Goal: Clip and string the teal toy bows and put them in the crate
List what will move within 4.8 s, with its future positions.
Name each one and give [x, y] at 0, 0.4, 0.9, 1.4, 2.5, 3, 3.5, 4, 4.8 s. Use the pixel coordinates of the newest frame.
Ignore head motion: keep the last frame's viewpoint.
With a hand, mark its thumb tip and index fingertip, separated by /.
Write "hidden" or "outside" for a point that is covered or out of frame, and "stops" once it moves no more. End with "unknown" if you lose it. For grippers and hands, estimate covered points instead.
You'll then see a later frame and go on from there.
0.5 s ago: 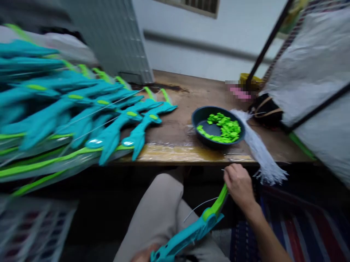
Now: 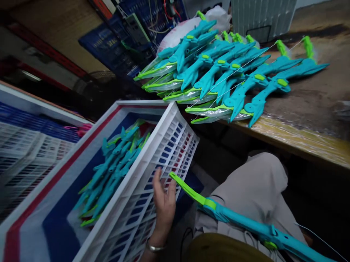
teal and green toy bow: [272, 227] [283, 238] outside [285, 257] hidden hidden [320, 243] [301, 233] [313, 245]
white bow string: hidden hidden hidden hidden hidden hidden [333, 213] [281, 194] [294, 208]
left hand: [173, 177]/[164, 168] [174, 170]/[192, 174] [168, 206]/[190, 219] [175, 203]/[197, 215] [174, 197]/[199, 204] unknown

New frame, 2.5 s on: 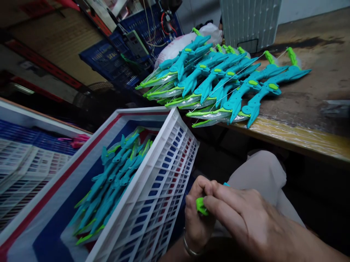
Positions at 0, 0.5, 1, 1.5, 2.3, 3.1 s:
teal and green toy bow: hidden hidden [315, 218] [300, 213] [310, 221] [302, 216]
white bow string: hidden hidden [327, 188] [284, 182] [296, 193] [291, 181]
right hand: [220, 213]/[204, 211] [217, 212]/[201, 205] [234, 162]/[232, 172] [216, 178]/[218, 183] [224, 190]/[226, 203] [225, 183]/[225, 194]

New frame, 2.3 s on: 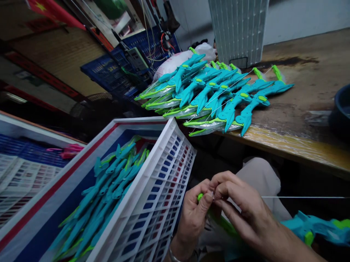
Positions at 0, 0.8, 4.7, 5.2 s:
teal and green toy bow: [305, 228] [299, 223] [215, 78] [215, 78]
white bow string: [284, 197] [280, 187] hidden hidden
right hand: [219, 198]/[221, 211] [221, 191]/[220, 202] outside unknown

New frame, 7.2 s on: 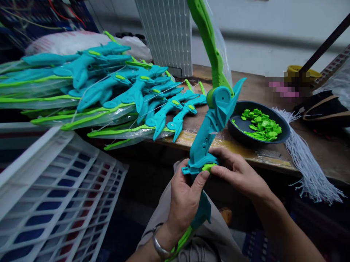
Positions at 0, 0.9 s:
left hand: [208, 169]/[202, 167] [204, 172]/[200, 174]
right hand: [209, 168]/[205, 155] [203, 177]/[203, 164]

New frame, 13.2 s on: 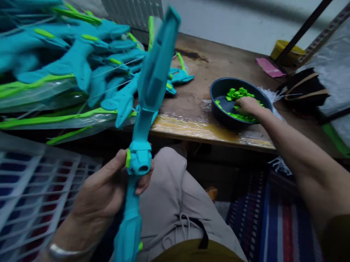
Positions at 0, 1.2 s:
teal and green toy bow: [139, 158] [107, 203]
left hand: [132, 148]/[149, 153] [128, 178]/[132, 171]

